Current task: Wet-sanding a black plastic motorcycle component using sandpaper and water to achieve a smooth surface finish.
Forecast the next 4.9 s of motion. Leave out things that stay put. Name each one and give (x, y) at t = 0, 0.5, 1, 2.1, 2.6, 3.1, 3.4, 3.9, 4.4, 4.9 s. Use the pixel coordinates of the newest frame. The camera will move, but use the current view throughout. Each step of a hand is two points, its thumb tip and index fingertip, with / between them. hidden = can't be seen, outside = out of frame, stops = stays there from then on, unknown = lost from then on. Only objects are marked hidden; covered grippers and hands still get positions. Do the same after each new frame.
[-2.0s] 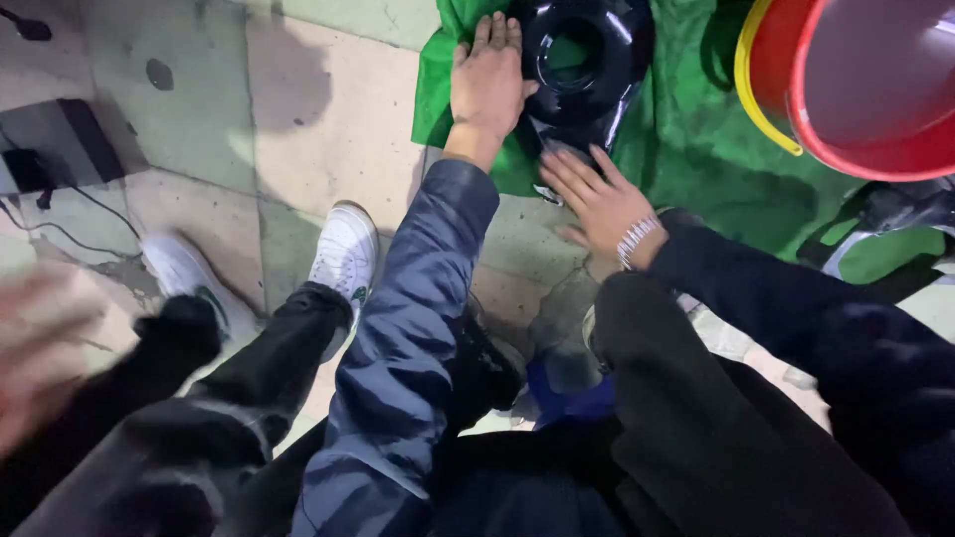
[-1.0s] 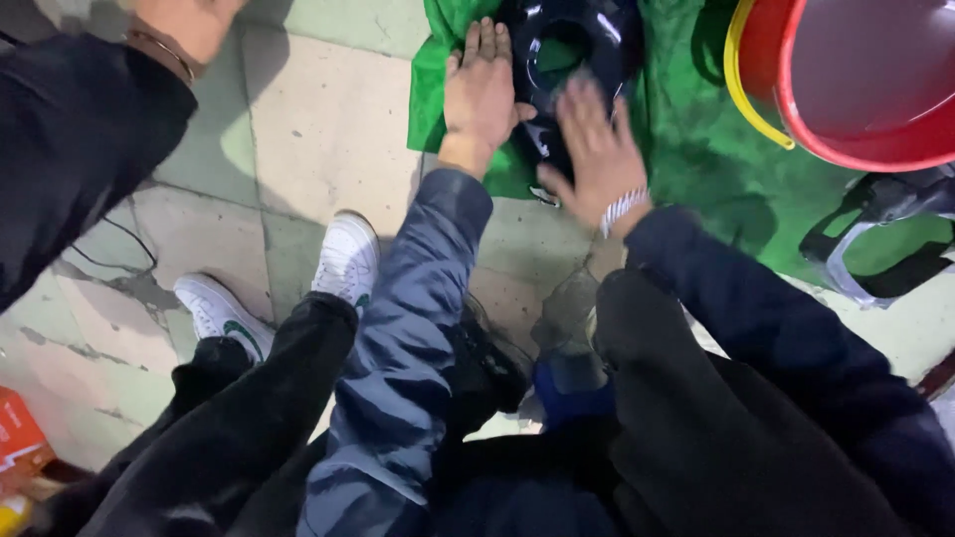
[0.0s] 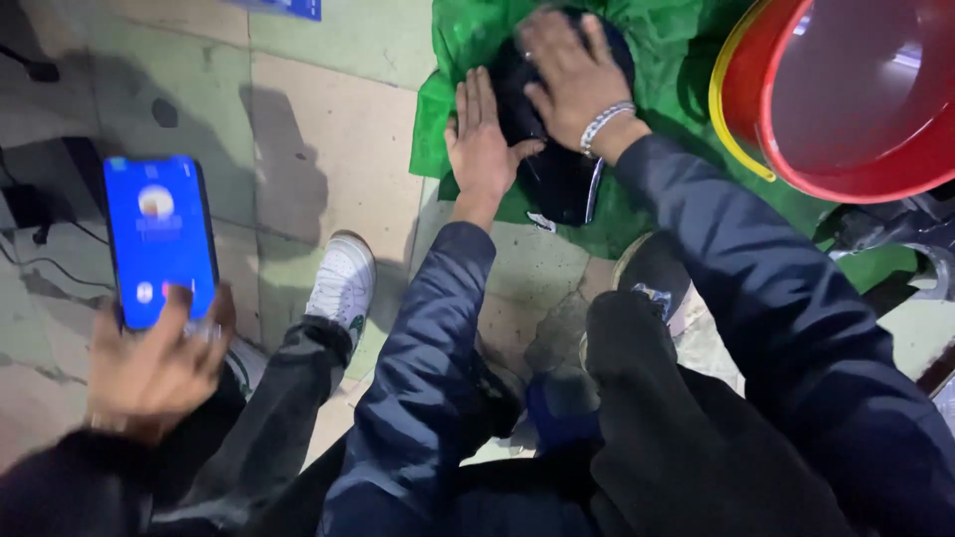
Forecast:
glossy black ring-shaped plastic cover: (561, 127) (556, 125) (548, 125) (554, 122) (550, 122) (559, 117) (555, 120) (550, 125) (544, 119) (551, 105)
small grey piece of sandpaper: (534, 30) (529, 23) (569, 47) (539, 68) (568, 67) (523, 87) (578, 116) (563, 113) (557, 59) (553, 137)
left hand: (541, 149)/(480, 73) (539, 140)/(452, 87) (528, 156)/(486, 81) (521, 154)/(491, 80) (531, 157)/(488, 80) (517, 163)/(493, 82) (538, 169)/(489, 81) (531, 169)/(488, 82) (531, 161)/(486, 73) (531, 163)/(485, 67)
right hand: (533, 88)/(524, 26) (525, 85)/(511, 33) (568, 82)/(571, 27) (521, 146)/(524, 83) (548, 145)/(546, 82) (519, 154)/(516, 95) (559, 189)/(567, 126) (549, 175)/(557, 116) (534, 140)/(537, 74) (543, 207)/(540, 145)

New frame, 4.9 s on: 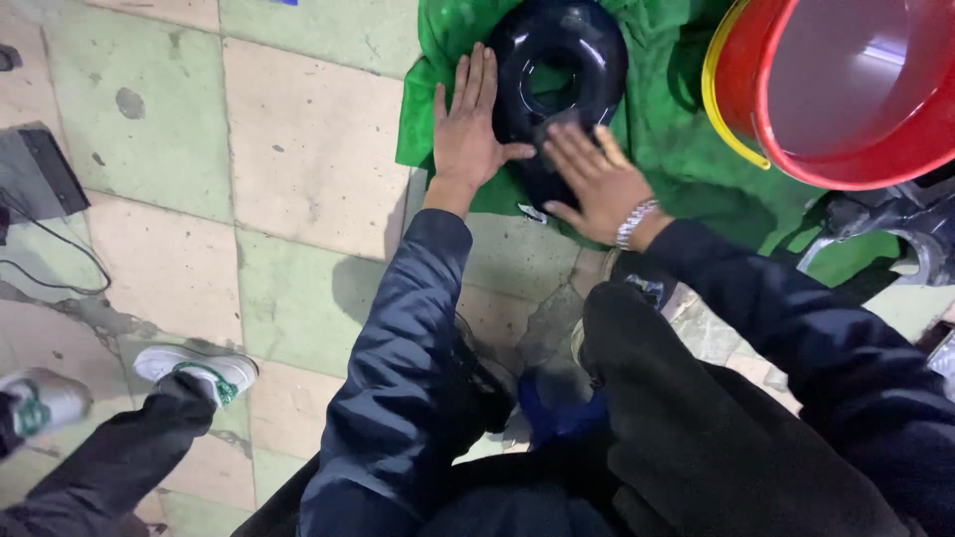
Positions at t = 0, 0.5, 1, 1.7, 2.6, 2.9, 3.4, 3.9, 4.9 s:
glossy black ring-shaped plastic cover: (557, 95) (565, 106) (564, 109) (564, 106) (562, 105) (565, 97) (548, 54) (513, 116) (474, 144)
small grey piece of sandpaper: (560, 131) (553, 192) (527, 184) (585, 160) (596, 174) (614, 125) (613, 99) (539, 204) (624, 114)
left hand: (531, 155)/(485, 52) (483, 108)/(499, 57) (492, 105)/(496, 69) (525, 124)/(510, 30) (543, 148)/(507, 36) (565, 150)/(562, 93) (547, 52)/(539, 67) (428, 64)/(477, 89) (428, 128)/(457, 120)
right hand: (548, 205)/(545, 139) (560, 261)/(542, 199) (529, 245)/(516, 193) (550, 219)/(581, 156) (563, 230)/(603, 168) (586, 166)/(620, 120) (562, 204)/(613, 92) (532, 300)/(530, 212) (641, 129)/(629, 112)

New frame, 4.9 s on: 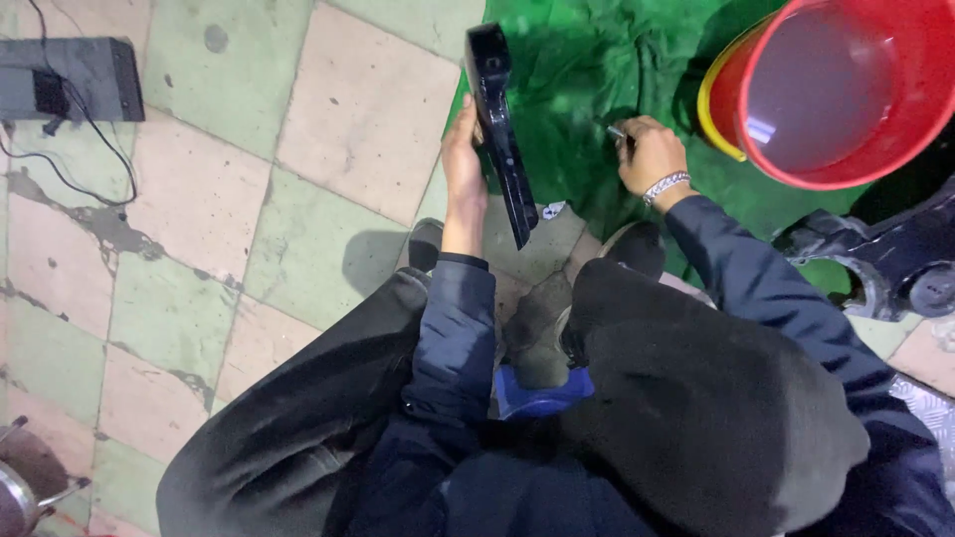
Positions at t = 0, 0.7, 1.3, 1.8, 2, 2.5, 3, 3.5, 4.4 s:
glossy black ring-shaped plastic cover: (498, 127) (561, 131) (604, 123) (611, 124) (604, 120) (530, 115) (556, 102) (565, 105) (583, 131)
small grey piece of sandpaper: (615, 133) (810, 58) (773, 85) (784, 52) (685, 32) (572, 99) (550, 98) (580, 162) (629, 144)
left hand: (465, 105)/(487, 106) (532, 95)/(555, 93) (585, 80)/(592, 76) (592, 87)/(608, 93) (593, 77)/(604, 104) (539, 94)/(536, 128) (549, 88)/(555, 89) (545, 87)/(559, 105) (562, 111)/(570, 140)
right hand: (627, 145)/(619, 132) (839, 68)/(859, 44) (777, 109)/(797, 94) (833, 54)/(827, 36) (722, 55)/(724, 11) (592, 115)/(573, 61) (533, 170)/(562, 63) (527, 258)/(571, 157) (555, 236)/(632, 129)

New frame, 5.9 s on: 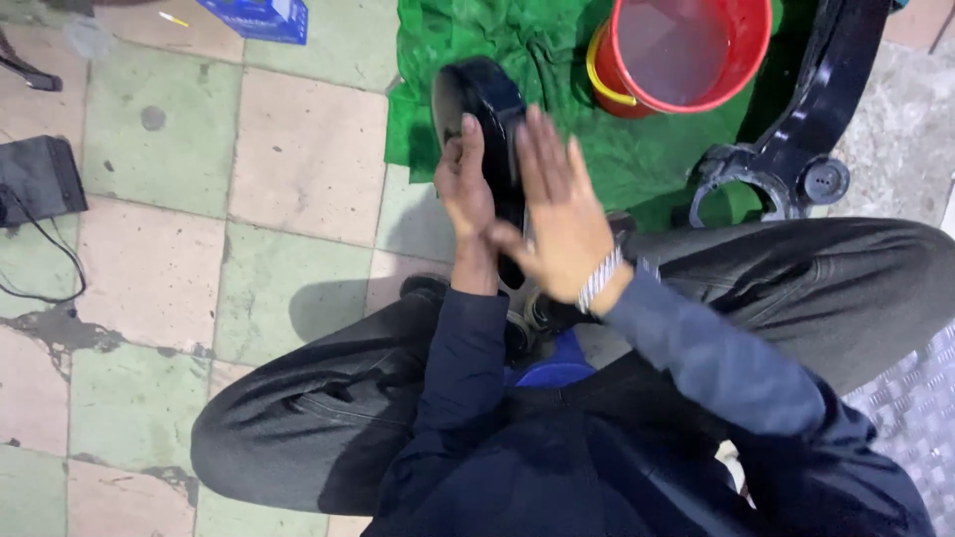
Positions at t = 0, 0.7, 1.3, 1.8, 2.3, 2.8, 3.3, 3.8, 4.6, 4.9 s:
glossy black ring-shaped plastic cover: (489, 137) (490, 139) (502, 130) (529, 63) outside outside outside outside outside outside
small grey piece of sandpaper: (521, 145) (529, 144) hidden hidden outside outside outside outside outside outside
left hand: (466, 128)/(484, 138) (470, 133)/(490, 138) (477, 58)/(487, 60) outside outside outside outside outside outside outside
right hand: (480, 231)/(522, 126) (481, 220)/(531, 120) (515, 97)/(548, 104) (543, 17)/outside outside (497, 38)/outside (501, 60)/outside (500, 54)/outside (494, 33)/outside (515, 16)/outside

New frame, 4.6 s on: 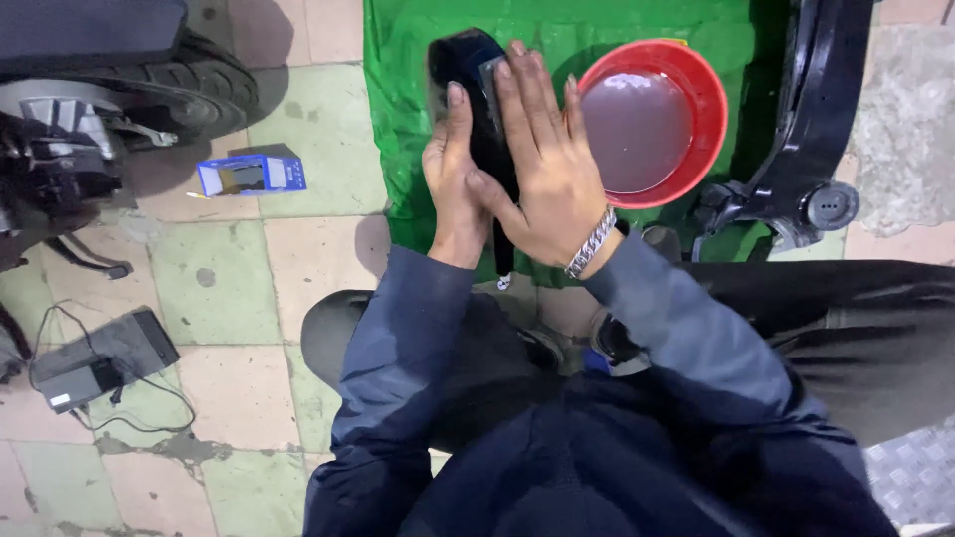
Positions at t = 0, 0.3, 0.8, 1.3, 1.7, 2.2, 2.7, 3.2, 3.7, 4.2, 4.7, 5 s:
glossy black ring-shaped plastic cover: (480, 119) (484, 115) (492, 113) (503, 114) (506, 121) (510, 123) (506, 122) (492, 118) (499, 119) (503, 125) (501, 117) (497, 116)
small grey piece of sandpaper: (495, 81) (508, 79) (522, 117) (547, 56) (553, 83) (550, 96) (541, 92) (524, 135) (529, 52) (543, 104) (533, 46) (536, 44)
left hand: (454, 98)/(479, 85) (466, 99)/(490, 104) (480, 103)/(493, 133) (511, 121)/(498, 155) (512, 122)/(507, 148) (515, 121)/(514, 140) (499, 115)/(501, 147) (469, 101)/(491, 109) (484, 111)/(493, 142) (484, 107)/(501, 133) (497, 116)/(487, 152) (501, 118)/(496, 150)
right hand: (462, 186)/(502, 78) (476, 177)/(508, 79) (481, 208)/(525, 103) (505, 163)/(550, 59) (510, 186)/(558, 81) (496, 198)/(554, 87) (482, 218)/(540, 97) (460, 234)/(521, 121) (481, 171)/(533, 60) (494, 214)/(542, 96) (485, 179)/(536, 60) (495, 173)/(535, 54)

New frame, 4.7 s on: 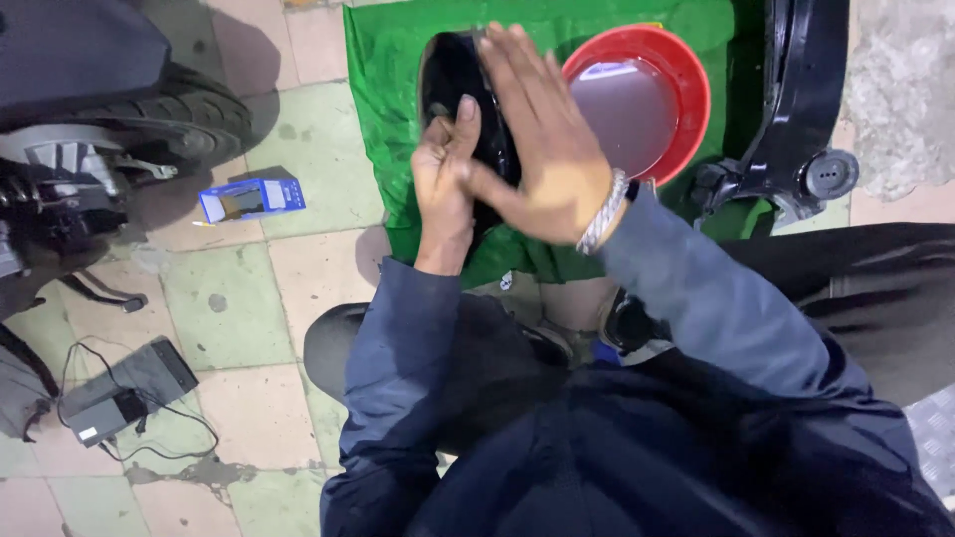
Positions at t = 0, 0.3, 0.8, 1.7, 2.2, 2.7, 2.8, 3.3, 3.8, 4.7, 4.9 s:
glossy black ring-shaped plastic cover: (470, 119) (468, 119) (453, 121) (455, 130) (439, 120) (424, 117) (432, 125) (405, 115) (401, 119) (436, 117) (435, 113)
small grey piece of sandpaper: (486, 48) (489, 45) (490, 101) (488, 96) (471, 98) (475, 136) (478, 111) (471, 133) (465, 105) (463, 77) (476, 119)
left hand: (466, 120)/(462, 155) (471, 120)/(471, 152) (442, 109)/(455, 136) (423, 110)/(455, 96) (392, 106)/(441, 95) (382, 107)/(420, 90) (395, 114)/(430, 110) (381, 119)/(414, 126) (364, 125)/(405, 139) (407, 114)/(438, 92) (410, 110)/(431, 88)
right hand: (459, 181)/(491, 60) (469, 174)/(491, 55) (446, 232)/(487, 118) (443, 217)/(474, 113) (433, 225)/(451, 125) (431, 249)/(456, 144) (436, 226)/(467, 122) (432, 243)/(461, 143) (421, 255)/(449, 141) (440, 213)/(453, 100) (451, 253)/(464, 136)

